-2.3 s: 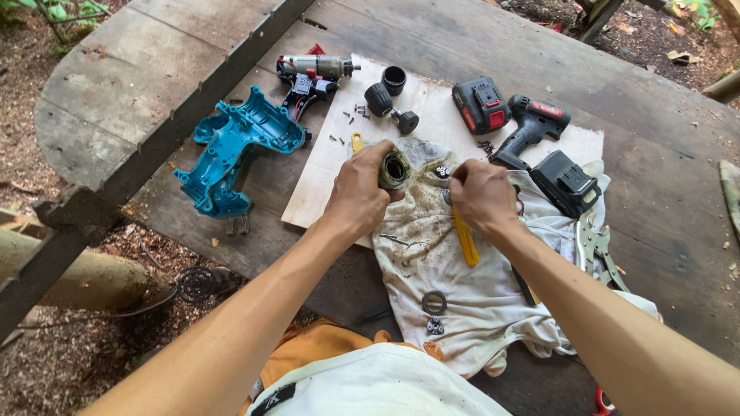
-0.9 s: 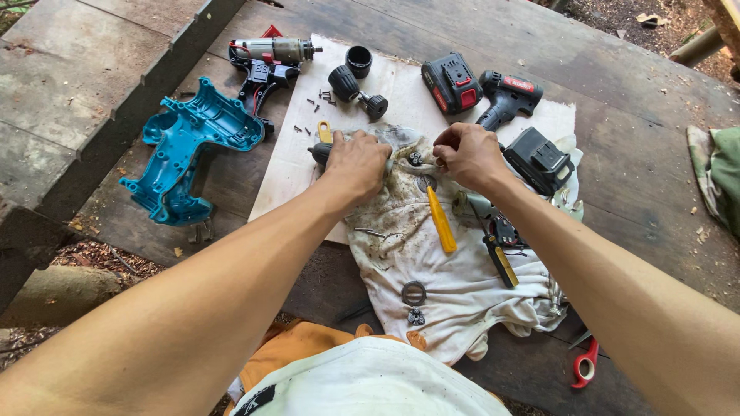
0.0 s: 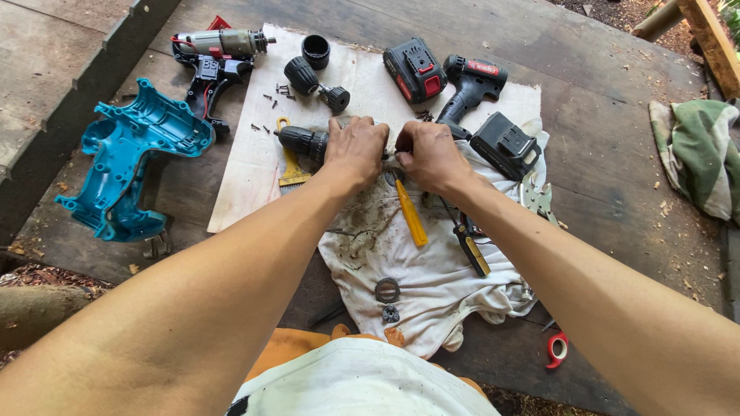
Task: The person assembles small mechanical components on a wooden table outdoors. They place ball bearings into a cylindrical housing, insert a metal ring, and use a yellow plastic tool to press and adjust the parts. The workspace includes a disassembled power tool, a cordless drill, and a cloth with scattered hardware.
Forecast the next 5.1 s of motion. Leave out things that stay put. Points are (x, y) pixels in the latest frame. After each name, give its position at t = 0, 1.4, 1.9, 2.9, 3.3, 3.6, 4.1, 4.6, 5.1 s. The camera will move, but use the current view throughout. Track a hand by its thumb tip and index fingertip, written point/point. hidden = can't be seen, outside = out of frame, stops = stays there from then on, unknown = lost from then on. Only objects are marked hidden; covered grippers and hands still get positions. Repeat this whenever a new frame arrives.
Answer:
small metal planetary gear carrier: hidden (383, 140) (381, 177) (367, 223) (369, 233) (374, 239) (378, 238) (381, 247) (378, 246)
left hand: (371, 150)/(380, 145) (391, 153)/(386, 137) (381, 187)/(376, 172) (375, 234)/(369, 213) (378, 243)/(372, 222) (381, 253)/(374, 232) (381, 250)/(372, 230) (387, 259)/(378, 238) (387, 257)/(378, 235)
right hand: (401, 153)/(402, 147) (403, 149)/(406, 145) (402, 172)/(404, 166) (377, 222)/(379, 211) (377, 234)/(380, 223) (382, 240)/(381, 229) (392, 229)/(393, 225) (386, 248)/(377, 235) (387, 249)/(379, 235)

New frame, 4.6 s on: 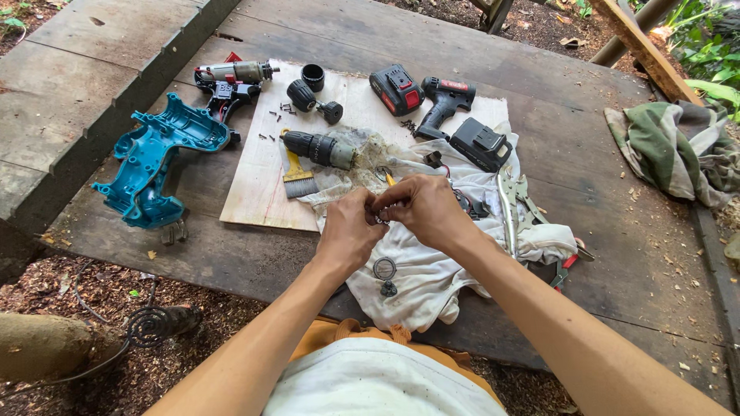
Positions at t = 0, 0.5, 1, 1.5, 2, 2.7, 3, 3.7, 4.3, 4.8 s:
cylindrical drill gearbox housing with chuck: (320, 149) (320, 149) (320, 149) (320, 149) (320, 149) (320, 149) (320, 149) (320, 149) (323, 147) (338, 148)
small metal planetary gear carrier: (379, 216) (376, 216) (376, 217) (375, 223) (378, 228) (382, 227) (380, 227) (379, 227) (373, 238) (373, 238)
left hand: (386, 226)/(376, 208) (385, 225)/(377, 205) (378, 228)/(373, 208) (378, 236)/(374, 214) (376, 241)/(379, 221) (382, 242)/(385, 224) (376, 239)/(382, 221) (373, 240)/(378, 221) (337, 165)/(351, 140) (332, 152)/(346, 140)
right hand: (384, 213)/(375, 201) (386, 216)/(377, 204) (403, 208)/(398, 197) (415, 214)/(402, 203) (411, 209)/(401, 207) (404, 206)/(398, 207) (407, 207)/(400, 207) (398, 193)/(395, 192) (389, 187)/(383, 183) (380, 194)/(377, 186)

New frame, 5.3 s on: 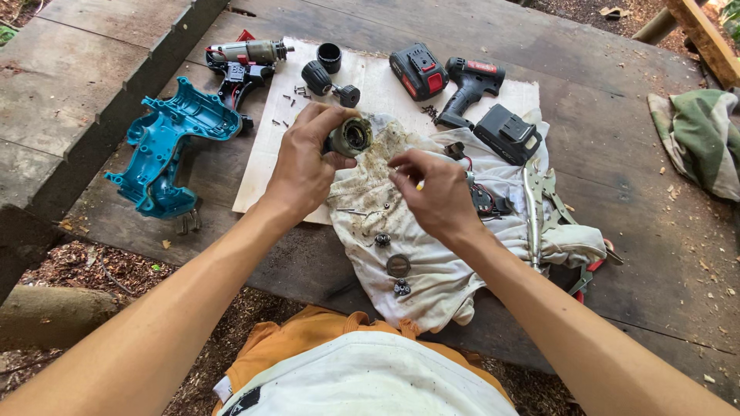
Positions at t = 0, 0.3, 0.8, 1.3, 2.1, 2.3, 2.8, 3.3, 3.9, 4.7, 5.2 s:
cylindrical drill gearbox housing with chuck: (349, 136) (362, 147) (388, 168) (371, 151) (364, 149) (366, 145) (367, 137) (369, 144) (375, 132) (382, 127) (374, 126)
left hand: (339, 148)/(365, 119) (354, 166)/(370, 131) (381, 182)/(374, 165) (370, 183)/(386, 145) (371, 187)/(386, 144) (375, 187)/(391, 146) (375, 178)/(389, 138) (375, 180)/(389, 140) (382, 172)/(394, 128) (393, 166)/(403, 126) (384, 161)/(395, 120)
right hand: (393, 172)/(389, 165) (398, 136)/(384, 137) (406, 157)/(387, 162) (417, 138)/(396, 142) (382, 168)/(379, 151) (382, 168)/(380, 150) (382, 154)/(382, 144) (384, 164)/(386, 151) (392, 141)/(391, 129) (395, 149)/(400, 138) (388, 146)/(385, 131)

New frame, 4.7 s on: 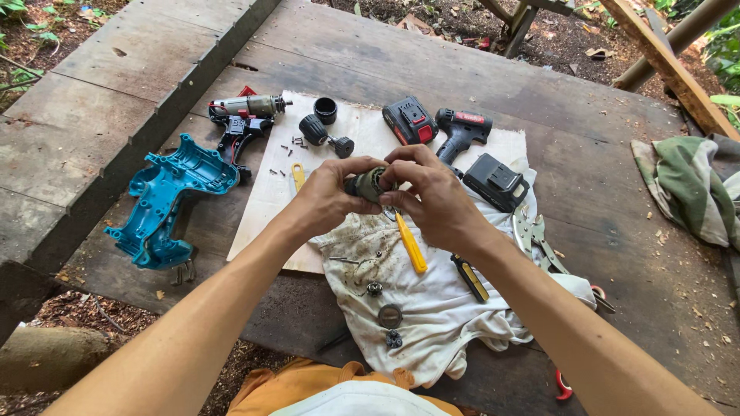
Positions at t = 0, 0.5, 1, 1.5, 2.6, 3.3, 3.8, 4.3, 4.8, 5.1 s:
cylindrical drill gearbox housing with chuck: (369, 184) (362, 181) (364, 188) (354, 176) (352, 191) (358, 187) (358, 193) (358, 194) (360, 202) (361, 204)
metal ring gear: hidden hidden hidden (398, 198) (382, 262) stops
left hand: (383, 212)/(393, 174) (375, 207)/(385, 168) (378, 212)/(383, 172) (370, 204)/(373, 161) (367, 221)/(372, 177) (369, 219)/(377, 175) (370, 224)/(379, 182) (368, 219)/(382, 181) (362, 228)/(382, 185) (360, 225)/(381, 187)
right hand: (384, 199)/(389, 187) (377, 196)/(375, 182) (380, 206)/(384, 196) (391, 205)/(397, 202) (381, 273)/(384, 264) (388, 270)/(387, 261) (374, 284)/(387, 271) (387, 266)/(395, 262) (380, 216)/(374, 204) (380, 220)/(384, 207)

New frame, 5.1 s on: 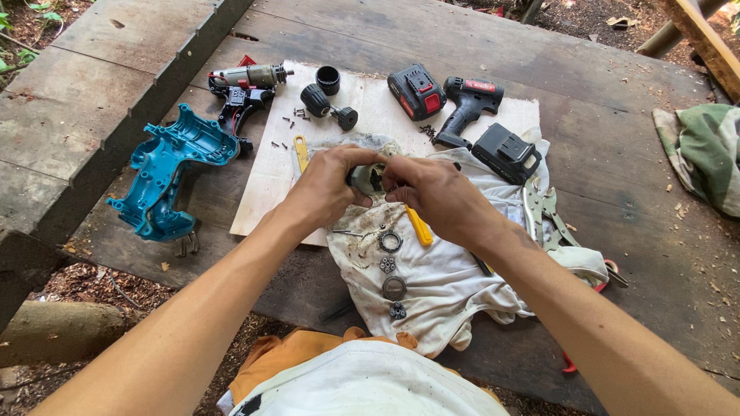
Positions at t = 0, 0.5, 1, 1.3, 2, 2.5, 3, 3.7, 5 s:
cylindrical drill gearbox housing with chuck: (367, 179) (366, 176) (367, 174) (362, 169) (355, 173) (357, 172) (357, 178) (360, 179) (345, 169)
left hand: (365, 201)/(387, 162) (362, 206)/(384, 162) (365, 199)/(384, 158) (362, 198)/(382, 157) (358, 203)/(379, 161) (359, 201)/(380, 160) (357, 196)/(377, 161) (356, 192)/(377, 160) (352, 195)/(367, 157)
right hand: (385, 195)/(389, 181) (386, 220)/(387, 213) (395, 172)/(391, 159) (394, 180)/(374, 165) (401, 198)/(404, 187) (400, 188)/(397, 178) (370, 200)/(376, 178) (375, 197)/(377, 177) (399, 211)/(398, 207)

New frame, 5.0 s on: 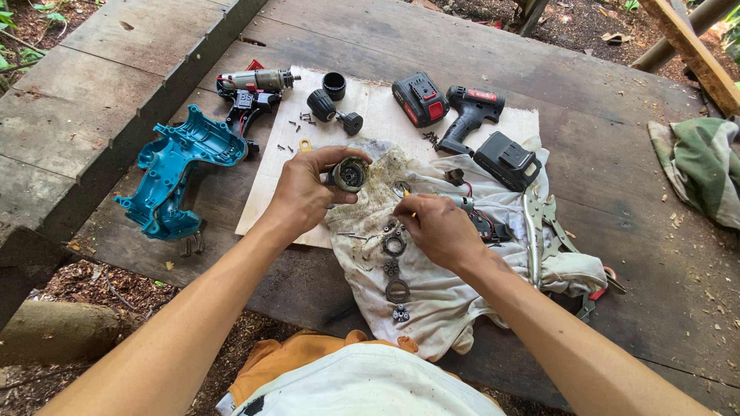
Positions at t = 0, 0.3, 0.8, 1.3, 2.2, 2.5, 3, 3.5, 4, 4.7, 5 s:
cylindrical drill gearbox housing with chuck: (348, 173) (347, 172) (353, 176) (366, 181) (375, 181) (380, 191) (386, 191) (372, 181) (373, 152) (361, 169) (358, 176)
left hand: (354, 198)/(369, 161) (355, 194)/(368, 157) (350, 192)/(375, 162) (364, 195)/(385, 161) (376, 201)/(390, 167) (386, 207)/(395, 172) (384, 200)/(400, 165) (376, 202)/(396, 168) (379, 172)/(388, 131) (370, 184)/(364, 149) (363, 183)/(365, 153)
right hand: (400, 215)/(399, 212) (394, 180)/(387, 165) (360, 202)/(363, 182) (367, 200)/(382, 186) (381, 203)/(389, 184) (387, 211)/(397, 190) (389, 207)/(397, 188) (386, 204)/(387, 187) (376, 170)/(387, 167) (366, 187)/(373, 180) (355, 181)/(363, 171)

